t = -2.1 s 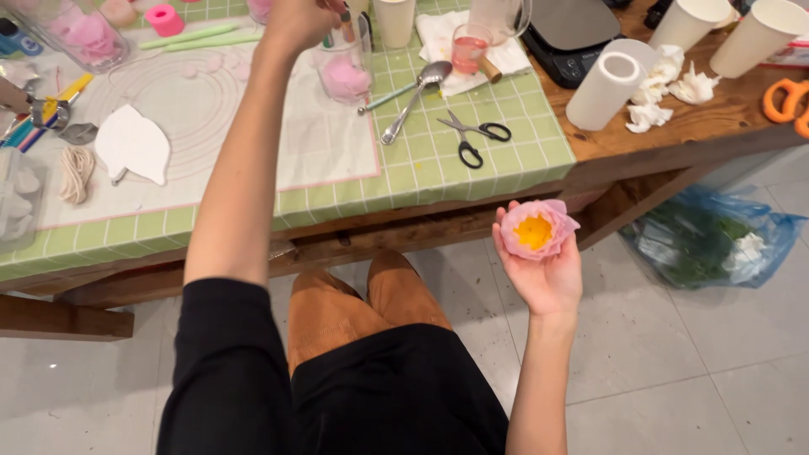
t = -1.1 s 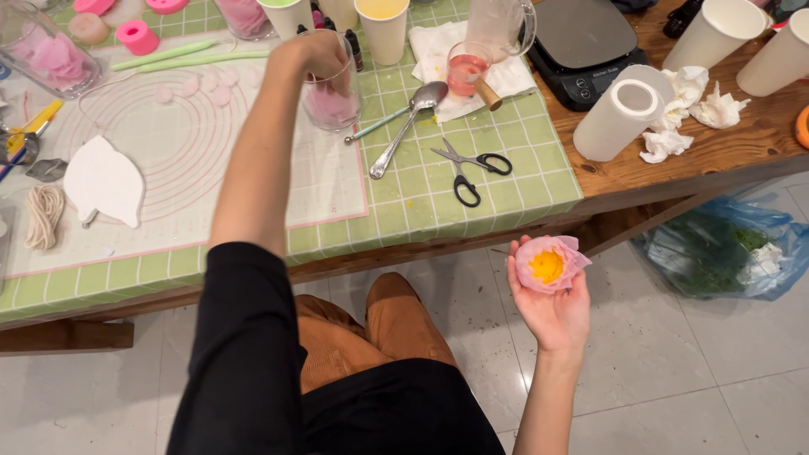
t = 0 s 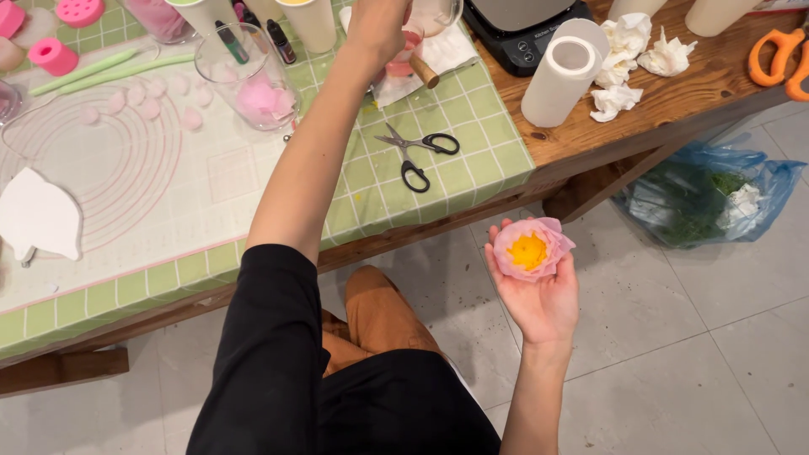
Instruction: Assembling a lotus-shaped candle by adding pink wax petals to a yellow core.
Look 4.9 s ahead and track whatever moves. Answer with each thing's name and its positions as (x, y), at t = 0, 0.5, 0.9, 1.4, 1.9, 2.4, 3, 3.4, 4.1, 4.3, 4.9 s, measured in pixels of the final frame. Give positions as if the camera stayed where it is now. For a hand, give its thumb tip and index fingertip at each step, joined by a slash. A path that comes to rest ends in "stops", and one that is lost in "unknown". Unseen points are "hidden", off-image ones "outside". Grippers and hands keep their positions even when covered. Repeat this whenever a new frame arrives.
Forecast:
pink wax lotus with yellow core: (531, 249) (545, 255) (546, 264) (531, 274) (531, 271) (538, 268) (534, 265) (536, 267) (526, 267) stops
pink wax petal: (403, 53) (410, 36) (422, 44) (525, 246) (525, 264) hidden hidden hidden hidden hidden hidden
left hand: (398, 29)/(401, 16) (398, 17)/(405, 13) (422, 31)/(417, 19) (526, 230)/(533, 230) (523, 242)/(531, 240) (528, 253)/(540, 245) (527, 250)/(535, 240) (509, 247)/(525, 232) (510, 253)/(509, 241) stops
right hand: (559, 240)/(531, 220) (577, 243)/(542, 220) (583, 252)/(544, 231) (570, 257)/(532, 231) (573, 258)/(533, 229) (579, 258)/(539, 229) (574, 255)/(536, 225) (576, 251)/(530, 224) (562, 253)/(529, 232) stops

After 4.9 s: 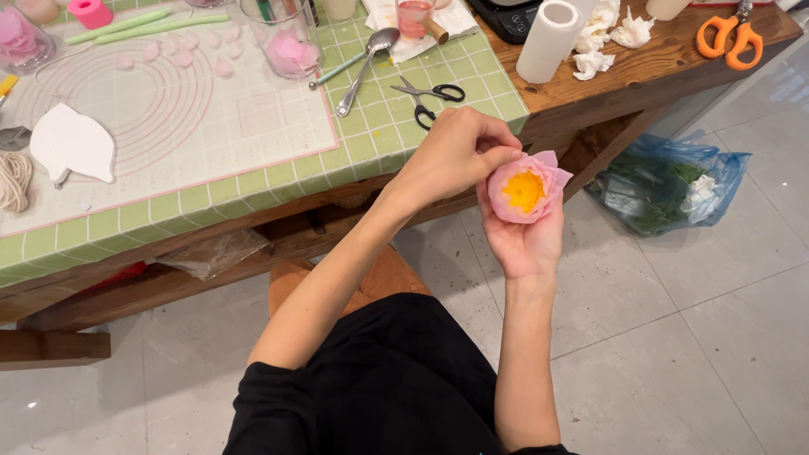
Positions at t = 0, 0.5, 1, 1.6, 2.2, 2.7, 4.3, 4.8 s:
pink wax lotus with yellow core: (526, 188) (524, 191) (521, 189) (520, 192) (522, 187) (523, 187) (526, 178) (506, 196)
left hand: (514, 153)/(514, 148) (512, 156)/(512, 151) (549, 130)/(554, 115) (556, 162)/(551, 157) (539, 134)/(543, 127) (508, 153)/(518, 130) (498, 198)/(497, 156) (424, 120)/(434, 84)
right hand: (558, 176)/(525, 156) (557, 176)/(521, 158) (552, 172)/(530, 144) (549, 172)/(519, 152) (551, 170)/(518, 154) (550, 171)/(521, 156) (562, 182)/(525, 150) (530, 175)/(517, 164)

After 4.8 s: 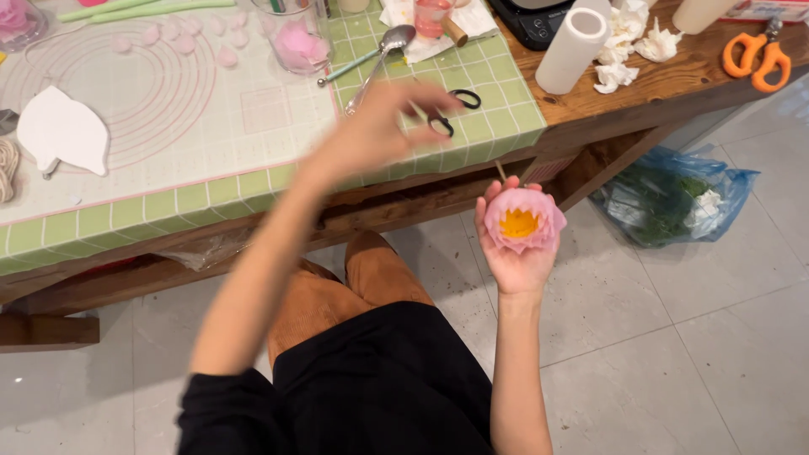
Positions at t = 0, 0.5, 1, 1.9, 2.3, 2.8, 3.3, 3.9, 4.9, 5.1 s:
pink wax lotus with yellow core: (522, 221) (535, 214) (525, 219) (533, 222) (527, 217) (541, 219) (550, 219) (554, 207) stops
pink wax petal: hidden hidden hidden hidden hidden (412, 21) (450, 59) (536, 146) (548, 179) (547, 180)
right hand: (548, 201)/(537, 189) (568, 202)/(549, 189) (553, 208)/(531, 192) (556, 212)/(536, 196) (552, 205)/(533, 189) (561, 210)/(547, 190) (574, 207)/(547, 184) (589, 203)/(540, 168) (596, 207)/(555, 171) (594, 208)/(554, 173)

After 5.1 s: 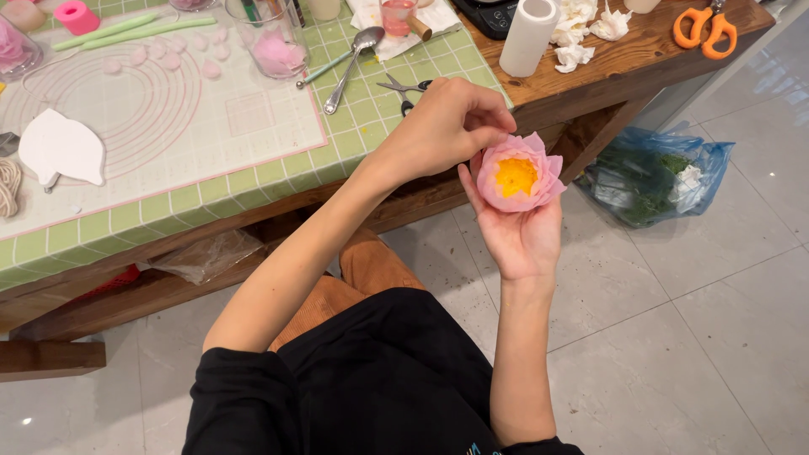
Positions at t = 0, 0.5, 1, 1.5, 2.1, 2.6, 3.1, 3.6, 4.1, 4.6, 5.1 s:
pink wax lotus with yellow core: (520, 173) (517, 174) (510, 176) (508, 177) (507, 179) (506, 180) (505, 181) (509, 181) (503, 182) stops
pink wax petal: (506, 140) (504, 143) (496, 144) (495, 146) (493, 147) (492, 149) (489, 149) hidden hidden hidden hidden
left hand: (501, 136)/(505, 126) (496, 136)/(503, 128) (490, 139)/(498, 130) (487, 141)/(495, 133) (487, 144)/(492, 136) (485, 147)/(490, 139) (482, 147)/(489, 139) (474, 138)/(485, 122) (452, 171)/(463, 143) (483, 187)/(467, 140) (486, 175)/(474, 149)
right hand: (554, 165)/(515, 138) (546, 165)/(514, 140) (539, 164)/(509, 143) (533, 166)/(507, 144) (529, 166)/(505, 145) (531, 167)/(506, 148) (528, 168)/(504, 149) (536, 168)/(508, 149) (534, 174)/(508, 154) stops

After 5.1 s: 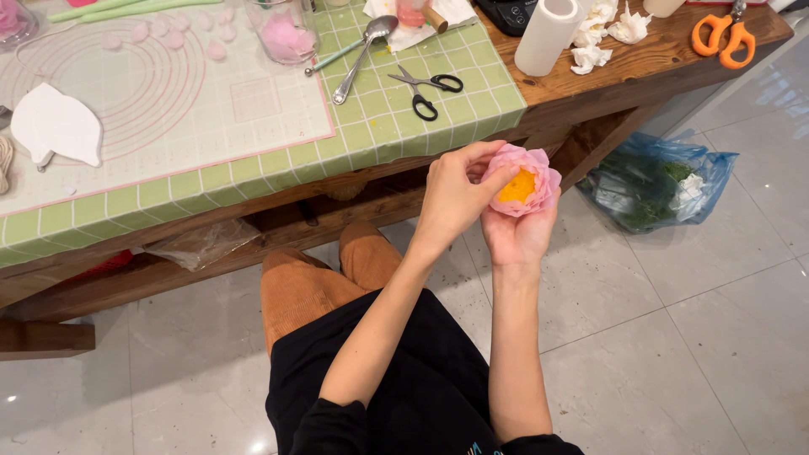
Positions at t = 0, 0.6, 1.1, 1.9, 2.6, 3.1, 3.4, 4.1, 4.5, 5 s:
pink wax lotus with yellow core: (522, 181) (518, 170) (521, 161) (519, 163) (520, 165) (520, 165) (521, 167) (521, 167) (520, 168) (505, 167)
left hand: (513, 171)/(501, 144) (497, 127)/(497, 117) (514, 123)/(509, 124) (504, 122)/(503, 125) (504, 123)/(505, 122) (504, 125)/(504, 123) (505, 125)/(506, 123) (505, 128)/(507, 125) (504, 128)/(505, 126) (487, 122)/(487, 124)
right hand: (556, 175)/(528, 152) (548, 165)/(520, 142) (554, 153)/(520, 131) (549, 154)/(521, 135) (544, 154)/(520, 136) (543, 155)/(520, 136) (548, 155)/(522, 137) (543, 157)/(521, 139) (539, 158)/(520, 140) (524, 156)/(504, 139)

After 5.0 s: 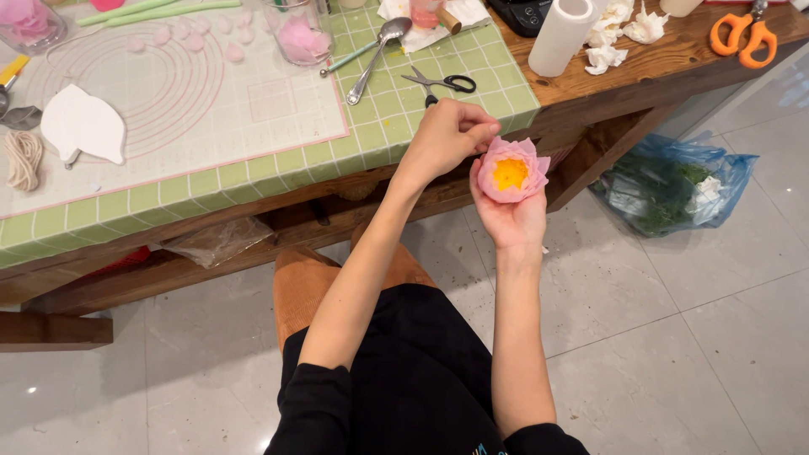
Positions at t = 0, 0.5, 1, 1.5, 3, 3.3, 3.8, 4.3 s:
pink wax lotus with yellow core: (512, 172) (501, 170) (510, 172) (508, 167) (506, 182) (512, 180) (527, 164) (520, 166)
left hand: (495, 127)/(494, 129) (483, 130)/(485, 127) (487, 152)/(482, 132) (490, 164)/(496, 130) outside (298, 16)/(298, 15) (289, 42)/(292, 34) outside

